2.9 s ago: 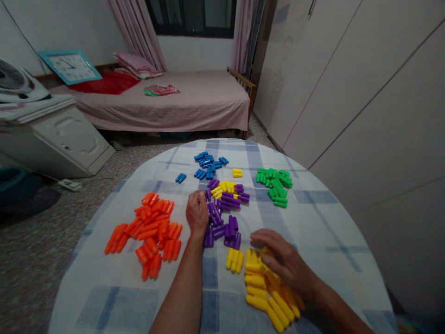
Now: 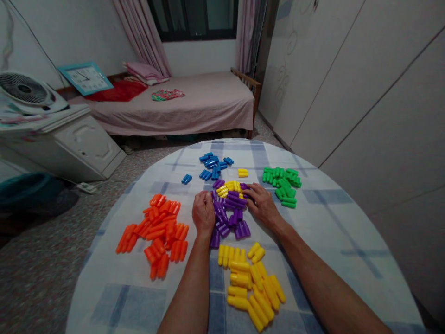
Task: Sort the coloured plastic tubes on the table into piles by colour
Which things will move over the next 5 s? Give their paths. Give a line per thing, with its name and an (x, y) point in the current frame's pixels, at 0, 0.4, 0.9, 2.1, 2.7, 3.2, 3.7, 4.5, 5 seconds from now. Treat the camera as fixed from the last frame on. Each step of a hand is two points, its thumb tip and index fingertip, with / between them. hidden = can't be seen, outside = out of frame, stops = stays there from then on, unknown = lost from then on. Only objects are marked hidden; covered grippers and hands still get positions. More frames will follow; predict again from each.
bunch of yellow tubes: (232, 186) (232, 186) (232, 186) (233, 186) (232, 185) (231, 185) (249, 241) (244, 259) (244, 259)
yellow triple tube: (222, 192) (222, 192) (222, 192) (222, 192) (222, 192) (222, 192) (222, 192) (222, 191) (236, 173)
purple double tube: (244, 186) (245, 185) (246, 184) hidden hidden hidden (258, 186) stops
right hand: (247, 199)/(242, 193) (249, 204)/(238, 191) (245, 204)/(238, 192) (245, 194)/(233, 180) (235, 189)/(229, 180) (231, 187)/(230, 182) (253, 251)/(241, 236) (221, 194)/(227, 190) (239, 175)/(241, 172)

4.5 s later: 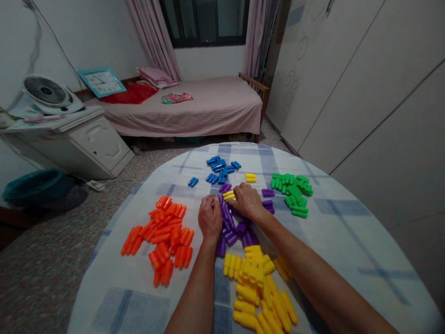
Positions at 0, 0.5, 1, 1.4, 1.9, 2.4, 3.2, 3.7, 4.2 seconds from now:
pile of purple tubes: (235, 228) (235, 228) (235, 228) (235, 228) (235, 228) (238, 223) (237, 218) stops
yellow double tube: (250, 178) (249, 178) (255, 183) (272, 268) hidden hidden hidden hidden hidden
yellow triple tube: (229, 196) (243, 178) (251, 184) (270, 273) hidden hidden hidden hidden hidden
purple double tube: (268, 193) (268, 193) (268, 193) (268, 193) (268, 193) (268, 193) (267, 192) (252, 196) (255, 197)
left hand: (216, 198)/(220, 198) (216, 198)/(220, 198) (216, 198)/(220, 198) (216, 198)/(220, 198) (217, 198)/(221, 198) (216, 199)/(220, 198) (216, 200)/(220, 198) (216, 199)/(219, 198) (216, 220)/(211, 209)
right hand: (228, 199)/(234, 195) (247, 180)/(249, 178) (256, 188)/(255, 183) (281, 269)/(272, 258) (263, 217)/(258, 209) (260, 239)/(251, 237) (253, 214)/(254, 205) (263, 203)/(255, 198) (268, 201)/(258, 199)

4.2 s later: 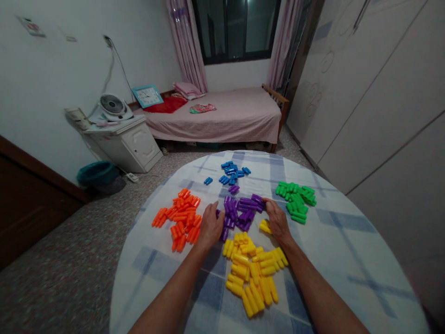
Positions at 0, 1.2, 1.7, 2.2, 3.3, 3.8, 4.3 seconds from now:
purple double tube: (234, 189) (239, 191) (244, 193) stops
left hand: (222, 212)/(219, 204) (240, 189)/(243, 189) (239, 187)/(243, 186) (221, 183)/(214, 179) (249, 176)/(252, 170) (242, 165)/(245, 161) (232, 167)/(234, 162)

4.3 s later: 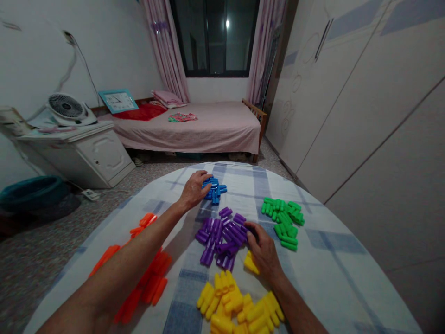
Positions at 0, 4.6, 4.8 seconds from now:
right hand: (249, 232)/(244, 225) (290, 311)/(281, 291) (291, 313)/(281, 292)

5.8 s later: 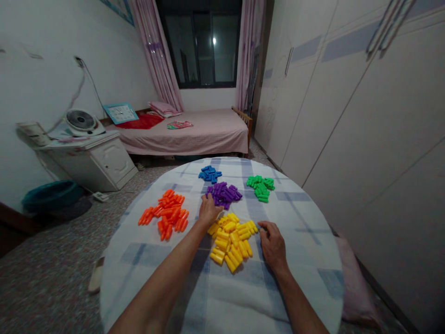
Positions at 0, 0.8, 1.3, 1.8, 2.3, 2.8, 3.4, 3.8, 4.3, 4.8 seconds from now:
pile of orange tubes: (166, 213) (169, 212) (172, 213) stops
left hand: (221, 208)/(213, 197) (151, 215)/(151, 208) unknown
right hand: (263, 230)/(258, 226) (263, 231)/(259, 225) (263, 230)/(259, 227) (263, 230)/(259, 227) (262, 230)/(258, 225) (249, 237)/(248, 225) (254, 233)/(251, 222) (252, 195)/(250, 190) (227, 180)/(224, 179) (226, 184)/(223, 181)

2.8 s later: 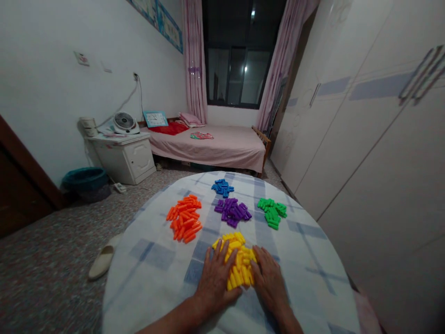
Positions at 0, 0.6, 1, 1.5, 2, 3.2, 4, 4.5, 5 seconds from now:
pile of green tubes: (273, 212) (273, 212) (273, 212) (273, 212) (273, 212) (265, 212) (262, 207) stops
left hand: (241, 296)/(238, 253) (232, 240)/(231, 230) (221, 203)/(221, 200) (225, 200)/(225, 198) (222, 201)/(222, 200) (220, 211)/(220, 207) (220, 211)/(222, 206) (212, 216)/(218, 211) (204, 255)/(209, 252)
right hand: (254, 262)/(254, 249) (259, 260)/(257, 247) (263, 219)/(261, 212) (239, 197)/(236, 195) (237, 201)/(235, 197) (270, 231)/(275, 211) (273, 217)/(274, 211) (272, 255)/(271, 246) (272, 254)/(271, 245)

